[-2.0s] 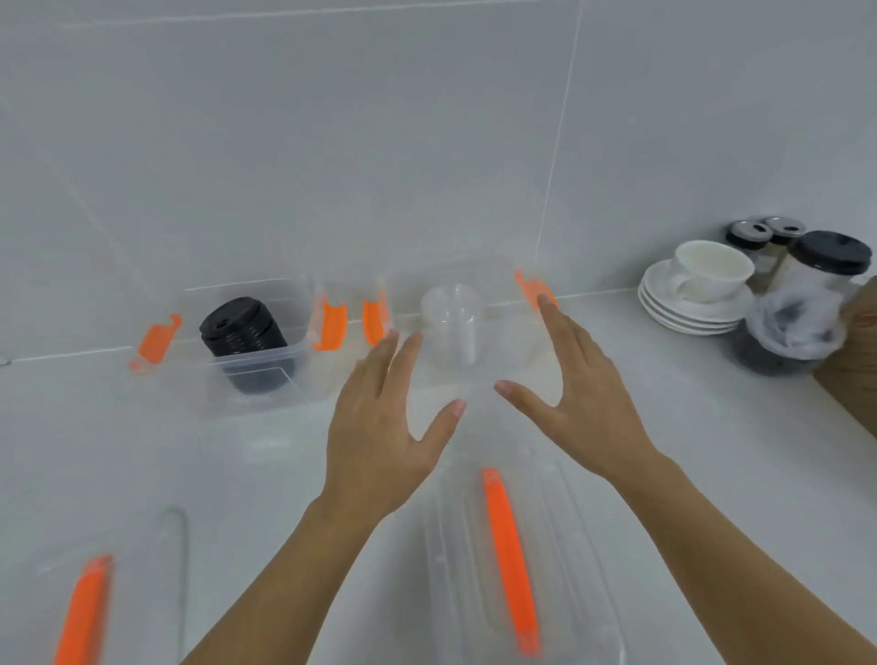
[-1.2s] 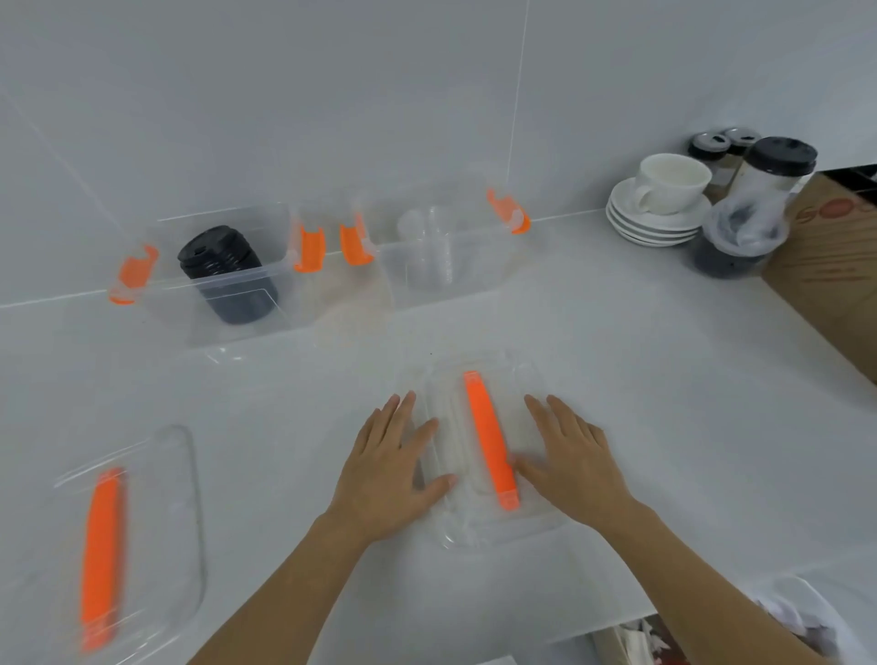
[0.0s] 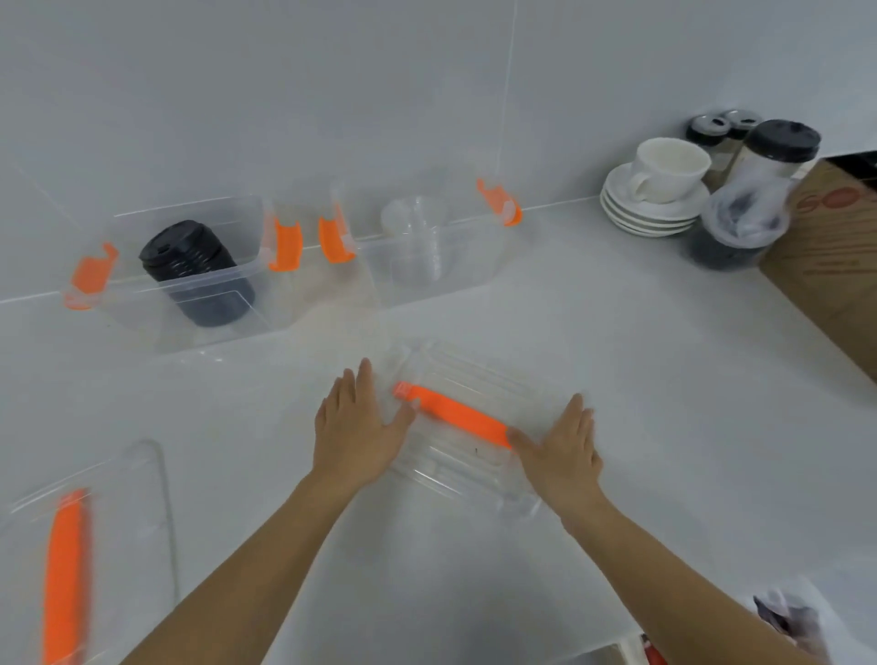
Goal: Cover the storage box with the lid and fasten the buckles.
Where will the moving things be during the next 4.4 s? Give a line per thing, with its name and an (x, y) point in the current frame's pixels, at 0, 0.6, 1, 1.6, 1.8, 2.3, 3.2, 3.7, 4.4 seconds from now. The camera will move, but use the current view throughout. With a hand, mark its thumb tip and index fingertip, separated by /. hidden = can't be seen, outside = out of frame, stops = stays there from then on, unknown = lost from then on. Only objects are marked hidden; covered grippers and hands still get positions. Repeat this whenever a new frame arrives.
clear lid with orange handle: (459, 421) (446, 416) (436, 366) (423, 195) (419, 178) (416, 198) (419, 211) stops
left hand: (414, 396)/(362, 356) (371, 390)/(352, 376) (352, 357)/(339, 360) (334, 191)/(315, 199) (335, 172)/(319, 182) (343, 196)/(328, 207) (341, 213)/(337, 228) (348, 212)/(299, 221) (341, 215)/(336, 229)
right hand: (509, 425)/(579, 394) (510, 416)/(556, 401) (522, 363)/(538, 341) (507, 178)/(507, 158) (496, 161)/(503, 169) (484, 178)/(483, 165) (487, 174)/(496, 196) (481, 184)/(497, 209) (495, 186)/(502, 204)

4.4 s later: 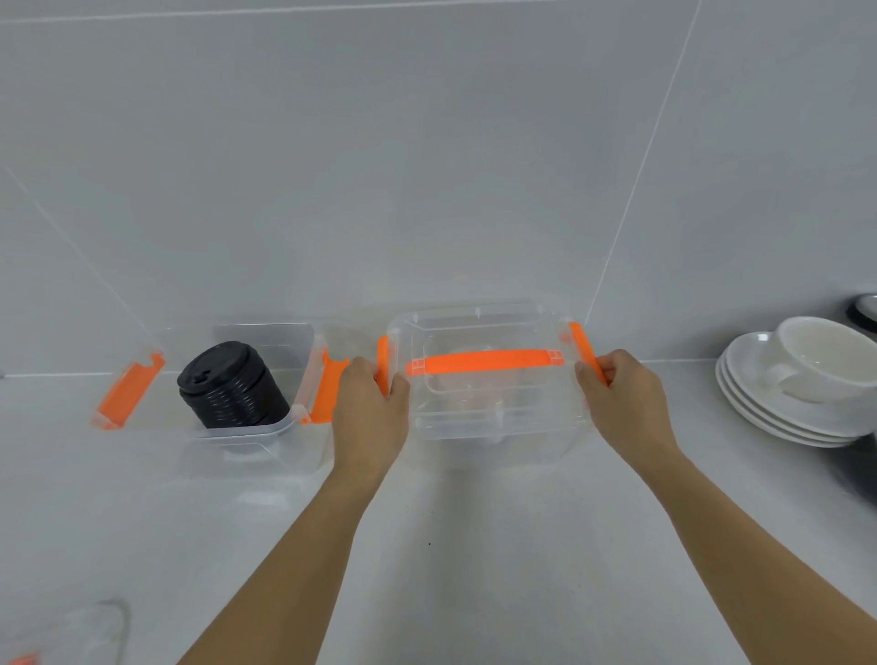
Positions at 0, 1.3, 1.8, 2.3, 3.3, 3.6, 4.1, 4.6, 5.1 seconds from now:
clear lid with orange handle: (62, 644) (62, 644) (62, 644) (62, 644) (274, 586) (277, 583) (263, 572) (223, 553) (266, 406)
left hand: (392, 370)/(383, 389) (121, 445)/(87, 366) outside outside (70, 636)/(83, 568) outside outside outside outside
right hand: (583, 361)/(589, 381) (294, 446)/(363, 329) outside/(41, 484) outside/(57, 572) outside/(180, 655) (168, 605)/(234, 535) (149, 613)/(221, 551) (58, 642)/(140, 554) (124, 489)/(180, 445)

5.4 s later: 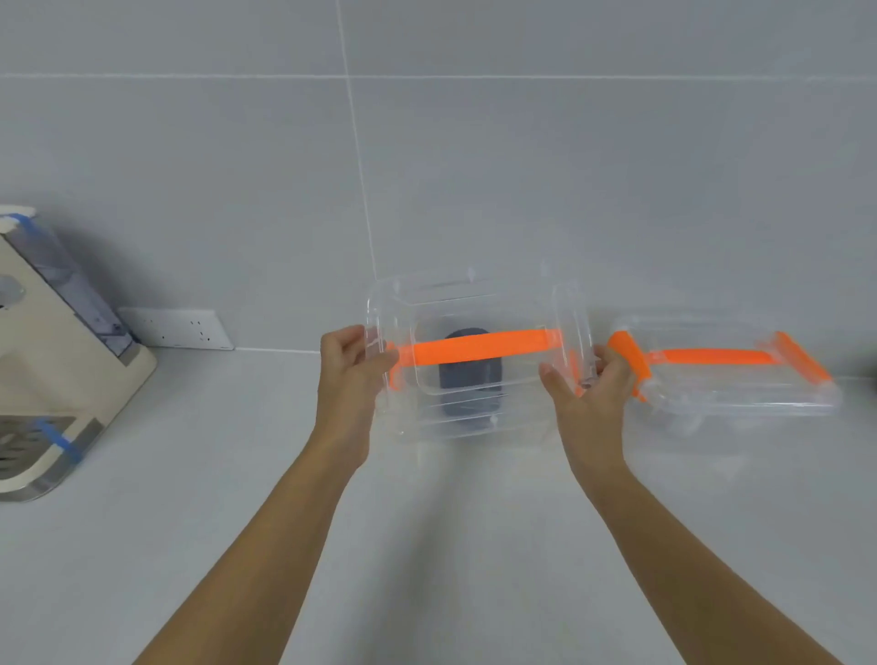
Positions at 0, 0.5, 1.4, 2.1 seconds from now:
clear lid with orange handle: (477, 348) (488, 324) (480, 348) (480, 347)
left hand: (394, 350)/(372, 331) (409, 306)/(400, 293) (429, 348)/(427, 327) (418, 345)/(399, 348)
right hand: (541, 364)/(582, 344) (542, 346)/(577, 335) (537, 363)/(565, 360) (549, 360)/(558, 370)

